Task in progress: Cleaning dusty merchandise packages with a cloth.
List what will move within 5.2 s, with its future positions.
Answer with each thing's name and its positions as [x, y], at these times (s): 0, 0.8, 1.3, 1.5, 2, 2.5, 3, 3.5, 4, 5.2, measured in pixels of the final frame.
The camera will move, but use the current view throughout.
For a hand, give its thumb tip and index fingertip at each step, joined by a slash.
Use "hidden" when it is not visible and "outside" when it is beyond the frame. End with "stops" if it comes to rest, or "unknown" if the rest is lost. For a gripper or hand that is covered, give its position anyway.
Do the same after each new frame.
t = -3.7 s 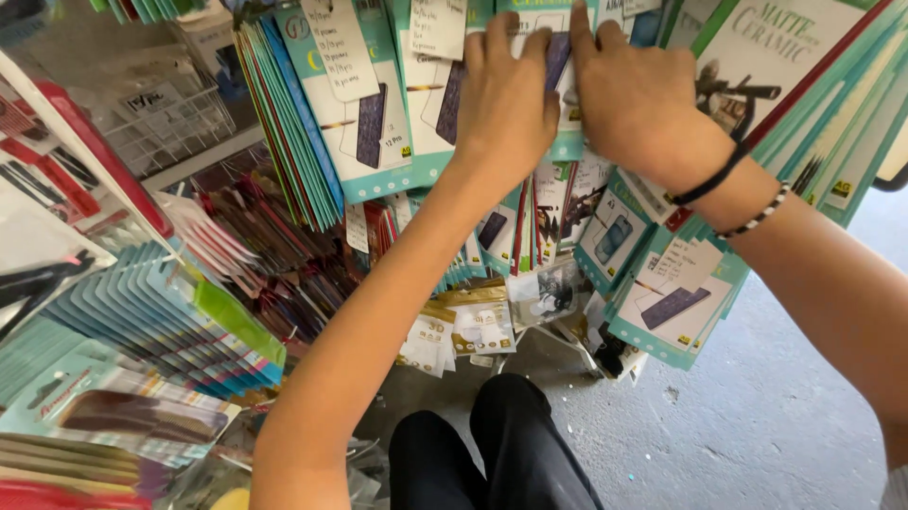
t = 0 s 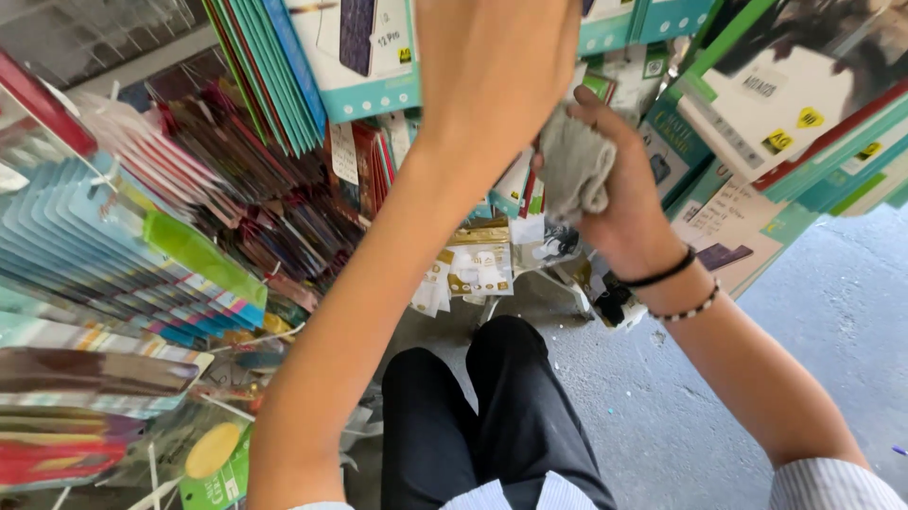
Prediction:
grey cleaning cloth: [575, 163] [298, 499] [338, 432] [345, 444] [413, 470] [560, 306] [549, 264] [510, 297] [491, 314] [493, 342]
light green Matte Ceramic package: [220, 477] [220, 477] [244, 472] [233, 493] [344, 404] [508, 317] [528, 309] [534, 314] [520, 288] [491, 278]
right hand: [576, 112]/[560, 97] [300, 504]/[267, 496] [297, 472]/[271, 460] [295, 490]/[283, 480] [388, 437]/[386, 434] [550, 312]/[564, 288] [535, 273]/[535, 249] [511, 283]/[507, 257] [504, 313]/[492, 289] [507, 337]/[493, 309]

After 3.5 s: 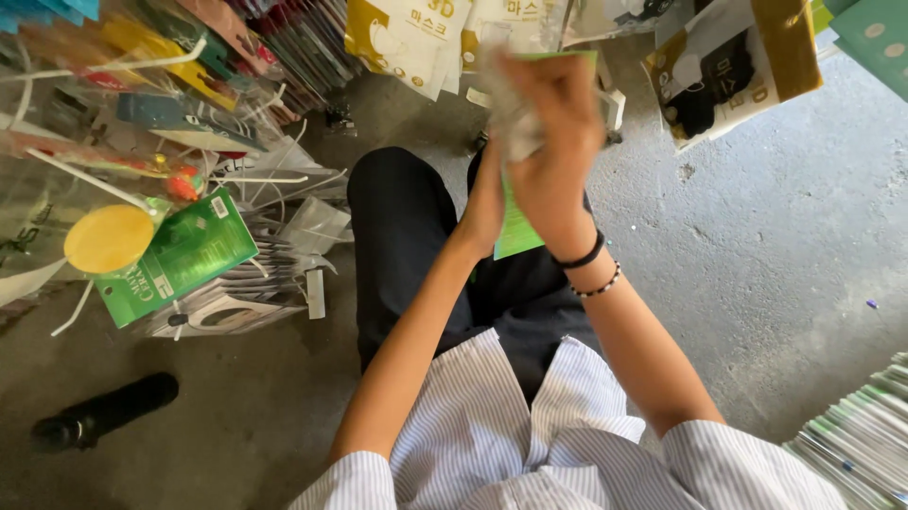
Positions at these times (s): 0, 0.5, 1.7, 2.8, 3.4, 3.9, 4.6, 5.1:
grey cleaning cloth: [514, 113] [481, 134] [477, 178] [491, 226] [546, 178] [485, 199] [536, 47] [558, 43]
light green Matte Ceramic package: [536, 153] [526, 113] [490, 85] [459, 91] [458, 114] [507, 109] [528, 141] [521, 134]
left hand: [488, 134]/[527, 118] [472, 123]/[525, 109] [429, 97]/[518, 68] [392, 91]/[474, 48] [391, 99]/[471, 57] [435, 104]/[519, 82] [478, 119]/[549, 108] [484, 114]/[540, 106]
right hand: [519, 93]/[523, 43] [500, 137]/[490, 95] [497, 174]/[485, 130] [505, 218]/[492, 179] [554, 184]/[548, 144] [484, 192]/[469, 158] [527, 66]/[514, 0] [548, 55]/outside

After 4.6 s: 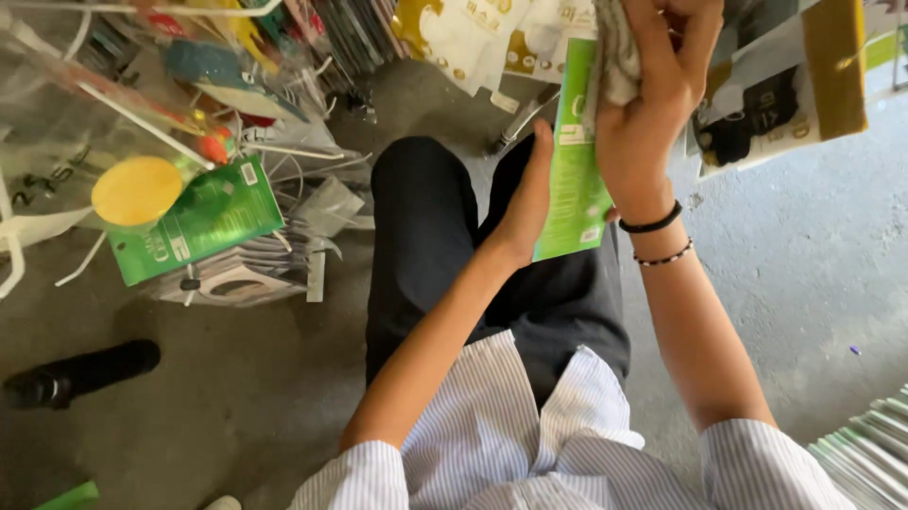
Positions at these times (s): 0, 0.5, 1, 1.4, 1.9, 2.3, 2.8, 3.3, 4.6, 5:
grey cleaning cloth: [617, 54] [638, 53] [619, 119] [572, 184] [631, 204] [657, 189] [658, 199] [578, 207] [522, 195] [520, 185]
light green Matte Ceramic package: [579, 149] [574, 141] [579, 118] [535, 88] [518, 90] [580, 91] [521, 97] [534, 98] [555, 117] [556, 113]
left hand: [533, 120]/[602, 118] [541, 115]/[594, 115] [533, 96]/[594, 83] [474, 69]/[565, 52] [456, 81]/[517, 64] [531, 99]/[539, 79] [479, 81]/[546, 63] [463, 84]/[558, 63] [496, 115]/[578, 110] [501, 117]/[569, 124]
right hand: [601, 72]/[607, 2] [623, 64]/[641, 0] [609, 133]/[623, 77] [572, 189]/[582, 142] [649, 181]/[663, 153] [638, 166]/[671, 155] [651, 186]/[674, 166] [585, 200]/[600, 164] [537, 190]/[541, 152] [538, 187]/[545, 139]

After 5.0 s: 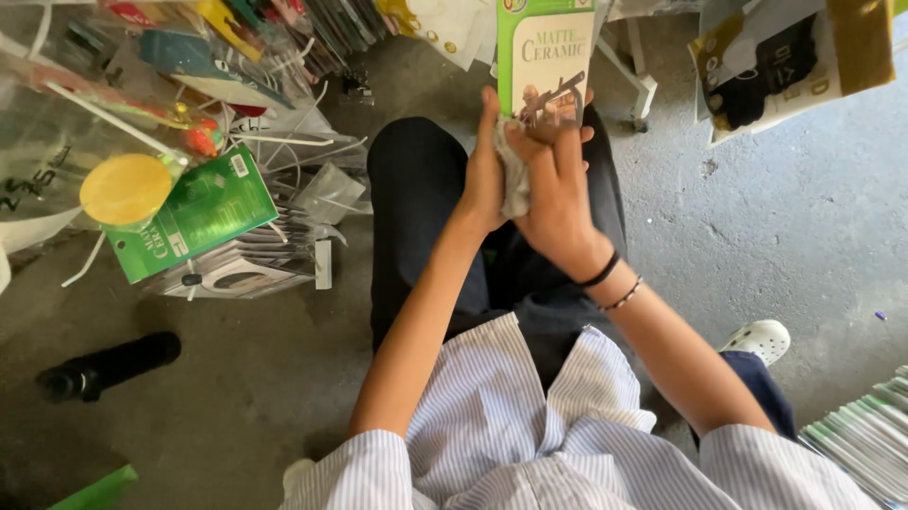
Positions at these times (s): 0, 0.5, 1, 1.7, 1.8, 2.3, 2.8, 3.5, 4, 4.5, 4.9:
grey cleaning cloth: [511, 170] [573, 96] [582, 66] [592, 49] [590, 58] [555, 102] [517, 88] [541, 40] [570, 27] [538, 158] [599, 61]
light green Matte Ceramic package: [545, 92] [552, 115] [549, 134] [540, 126] [540, 127] [529, 108] [545, 109] [522, 105] [531, 107] [502, 84] [532, 111]
left hand: [487, 101]/[560, 102] [504, 119]/[550, 110] [521, 134]/[568, 138] [497, 122]/[546, 129] [498, 122]/[552, 116] [473, 110]/[539, 95] [465, 131]/[533, 138] [473, 104]/[550, 97] [495, 109]/[547, 100] [447, 88]/[510, 80] [498, 104]/[527, 96]
right hand: [530, 170]/[533, 120] [564, 118]/[566, 66] [586, 76]/[608, 20] [583, 83]/[591, 20] [585, 79]/[594, 12] [548, 122]/[551, 60] [514, 107]/[506, 45] [538, 61]/outside [569, 47]/outside [545, 155]/[537, 106] [583, 50]/[591, 14]

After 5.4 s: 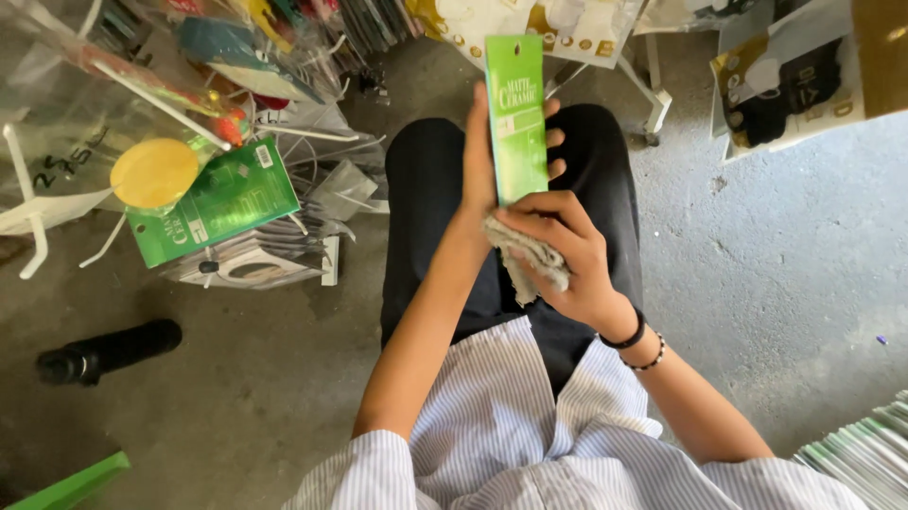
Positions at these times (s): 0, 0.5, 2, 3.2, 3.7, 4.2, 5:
grey cleaning cloth: [525, 255] [537, 150] [549, 156] [614, 171] [564, 200] [513, 199] [581, 116]
light green Matte Ceramic package: [519, 127] [549, 164] [540, 141] [531, 99] [521, 122] [536, 124] [545, 138]
left hand: [477, 94]/[533, 91] [491, 113]/[572, 100] [504, 106]/[564, 80] [533, 103]/[484, 66] [474, 106]/[543, 67] [491, 116]/[551, 101] [504, 127]/[558, 128]
right hand: [513, 244]/[508, 209] [538, 146]/[521, 86] [558, 154]/[581, 89] [602, 158]/[619, 117] [575, 181]/[583, 128] [535, 192]/[535, 133] [571, 115]/[595, 62]

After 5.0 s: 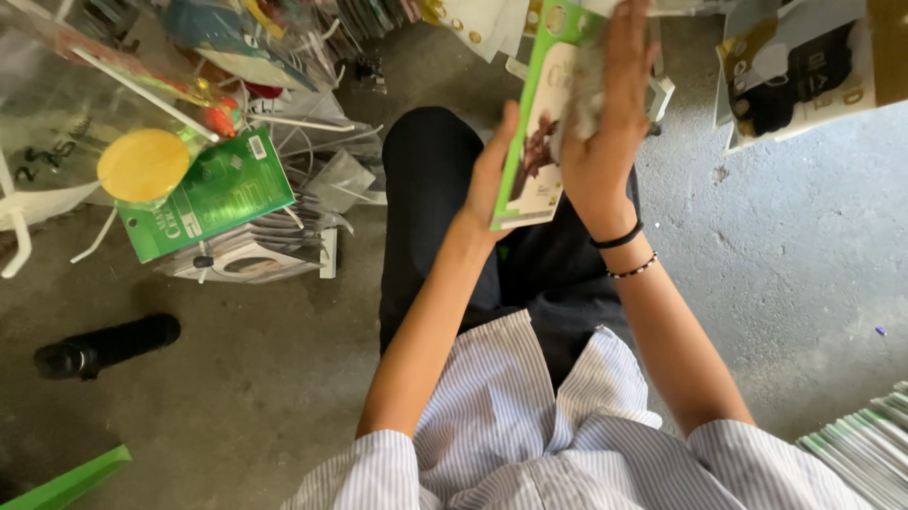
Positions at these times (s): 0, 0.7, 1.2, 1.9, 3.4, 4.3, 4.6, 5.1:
grey cleaning cloth: [586, 92] [563, 81] [583, 81] [584, 195] hidden hidden hidden hidden
light green Matte Ceramic package: [548, 116] [566, 121] [558, 119] [562, 121] hidden hidden hidden hidden
left hand: [505, 105]/[561, 105] [537, 104]/[572, 89] [521, 108]/[572, 96] [523, 104]/[579, 90] unknown
right hand: [575, 91]/[602, 33] [581, 56]/outside [581, 77]/outside [584, 178]/[623, 130] unknown

